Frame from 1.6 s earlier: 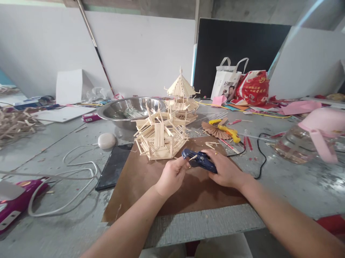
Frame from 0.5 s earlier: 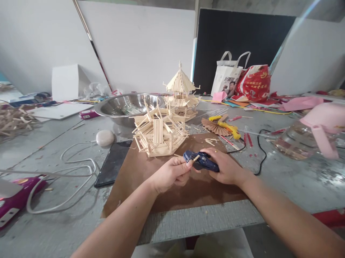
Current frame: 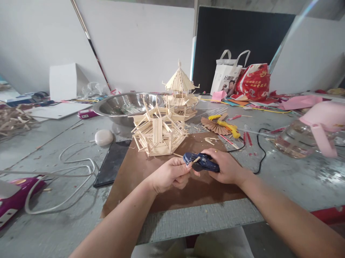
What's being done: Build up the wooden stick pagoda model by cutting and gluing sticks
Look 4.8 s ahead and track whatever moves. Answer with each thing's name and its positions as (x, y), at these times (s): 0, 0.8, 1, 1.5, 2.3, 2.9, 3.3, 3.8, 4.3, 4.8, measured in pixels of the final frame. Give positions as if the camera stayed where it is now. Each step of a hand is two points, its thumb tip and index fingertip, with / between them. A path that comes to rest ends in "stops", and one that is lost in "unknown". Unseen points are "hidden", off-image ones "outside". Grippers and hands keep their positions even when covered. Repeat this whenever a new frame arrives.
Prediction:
dark blue cutting pliers: (202, 162) (201, 158) (200, 155) (200, 156) (201, 161) (202, 162) (201, 159) stops
short wooden stick: (195, 161) (192, 156) (190, 153) (192, 154) (195, 160) (194, 160) (193, 156) (191, 152) (191, 152) (193, 155)
left hand: (192, 167)/(197, 175) (192, 160)/(195, 168) (193, 157)/(195, 159) (194, 158)/(189, 171) (190, 163)/(192, 173) (190, 166)/(191, 175) (192, 161)/(192, 167) (193, 157)/(191, 165) (192, 158)/(194, 163) (193, 159)/(190, 168)

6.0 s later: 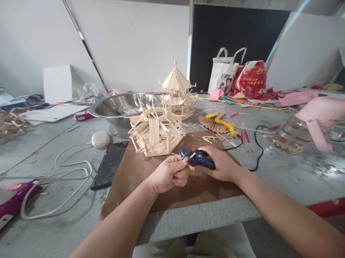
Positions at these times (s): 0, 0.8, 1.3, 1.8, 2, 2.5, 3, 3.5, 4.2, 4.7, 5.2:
dark blue cutting pliers: (198, 158) (199, 159) (198, 157) (205, 144) (204, 143) (201, 149) stops
short wooden stick: (191, 157) (190, 158) (189, 155) (182, 159) (181, 159) (178, 151) (183, 152) (188, 155) (192, 157) (195, 159) (195, 168)
left hand: (188, 161)/(191, 170) (187, 163)/(189, 171) (187, 159)/(188, 167) (185, 152)/(190, 159) (184, 152)/(188, 158) (183, 150)/(180, 157) (183, 150)/(182, 152) (187, 154)/(189, 153) (191, 160)/(193, 159) (189, 162)/(191, 164) (186, 155)/(186, 160)
right hand: (206, 167)/(197, 152) (207, 168)/(200, 157) (206, 166)/(202, 159) (208, 154)/(206, 140) (208, 152)/(207, 137) (202, 158)/(206, 140) (202, 158)/(205, 143) (202, 157)/(196, 151) (202, 157)/(198, 157) (202, 158)/(200, 158) (203, 167)/(202, 167)

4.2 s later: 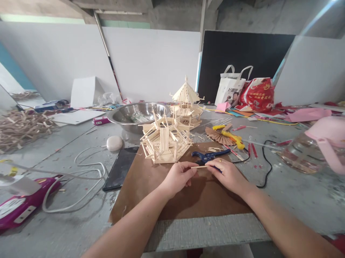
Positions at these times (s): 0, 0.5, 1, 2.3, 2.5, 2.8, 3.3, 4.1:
short wooden stick: (199, 167) (202, 169) (201, 178) (180, 139) (178, 139) (179, 139) (178, 139) (207, 145)
left hand: (198, 170)/(200, 168) (196, 171)/(198, 174) (194, 164)/(193, 169) (195, 172)/(198, 175) stops
right hand: (209, 168)/(205, 167) (209, 169)/(206, 169) (209, 177)/(208, 178) (180, 137)/(182, 144) (178, 138)/(182, 144) (178, 139)/(184, 147) (178, 139)/(183, 147) (211, 145)/(214, 149)

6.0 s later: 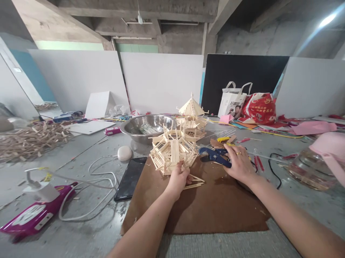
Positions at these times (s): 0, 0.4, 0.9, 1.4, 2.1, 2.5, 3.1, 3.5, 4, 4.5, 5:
dark blue cutting pliers: (215, 156) (204, 153) (201, 154) (204, 155) (205, 154) (212, 151) (225, 137) (212, 148) (212, 149) (214, 143) (206, 125)
unfinished roofless stick pagoda tier: (174, 153) (177, 155) (178, 156) (179, 157) (180, 156) (179, 155) (177, 146) (180, 142) (182, 139) (183, 136) (180, 136)
left hand: (190, 168)/(185, 161) (192, 169)/(193, 168) (195, 170)/(197, 169) (196, 170)/(198, 169) (198, 170)/(200, 173) (190, 165)/(191, 169) (179, 152)/(176, 158) (178, 144)/(175, 149) (178, 136)/(174, 141) (185, 130)/(180, 137) (191, 138)/(182, 134)
right hand: (225, 163)/(224, 145) (210, 157)/(212, 142) (208, 155)/(209, 143) (210, 156)/(212, 144) (209, 158)/(211, 145) (213, 158)/(215, 142) (216, 151)/(216, 142) (206, 159)/(207, 151) (206, 158)/(207, 151) (209, 154)/(211, 146) (211, 137)/(212, 119)

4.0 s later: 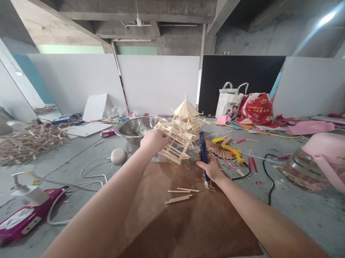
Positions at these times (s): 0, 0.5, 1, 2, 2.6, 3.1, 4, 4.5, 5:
dark blue cutting pliers: (204, 151) (206, 146) (199, 128) (191, 126) (191, 126) (192, 125) (192, 125) (193, 126) (210, 122)
unfinished roofless stick pagoda tier: (175, 141) (175, 138) (170, 138) stops
left hand: (168, 139)/(165, 144) (175, 133)/(171, 139) (181, 141)/(174, 136) (180, 143)/(175, 138) (180, 142)/(175, 137) (181, 141)/(175, 138) (182, 142)/(175, 138) (182, 142)/(175, 137) (179, 138)/(175, 138)
right hand: (198, 161)/(200, 153) (201, 156)/(203, 148) (203, 139)/(204, 121) (198, 134)/(198, 121) (199, 134)/(199, 123) (200, 133)/(202, 124) (198, 134)/(202, 125) (198, 134)/(204, 127) (208, 134)/(212, 130)

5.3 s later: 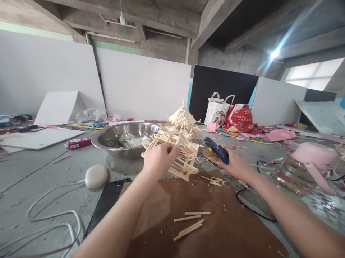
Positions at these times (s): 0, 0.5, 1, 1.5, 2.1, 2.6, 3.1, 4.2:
dark blue cutting pliers: (218, 150) (219, 158) (224, 154) (214, 147) (215, 148) (215, 148) (214, 146) (213, 145)
unfinished roofless stick pagoda tier: (174, 152) (182, 156) (184, 161) (185, 161) (186, 161) (187, 160) stops
left hand: (178, 146)/(172, 158) (171, 140)/(166, 152) (169, 140)/(165, 152) (174, 140)/(169, 152) (176, 141)/(172, 152) stops
right hand: (218, 161)/(223, 150) (219, 166)/(223, 155) (224, 163)/(228, 151) (217, 158)/(220, 141) (220, 159)/(223, 144) (222, 157)/(222, 147) (217, 155)/(221, 145) (216, 153)/(220, 148)

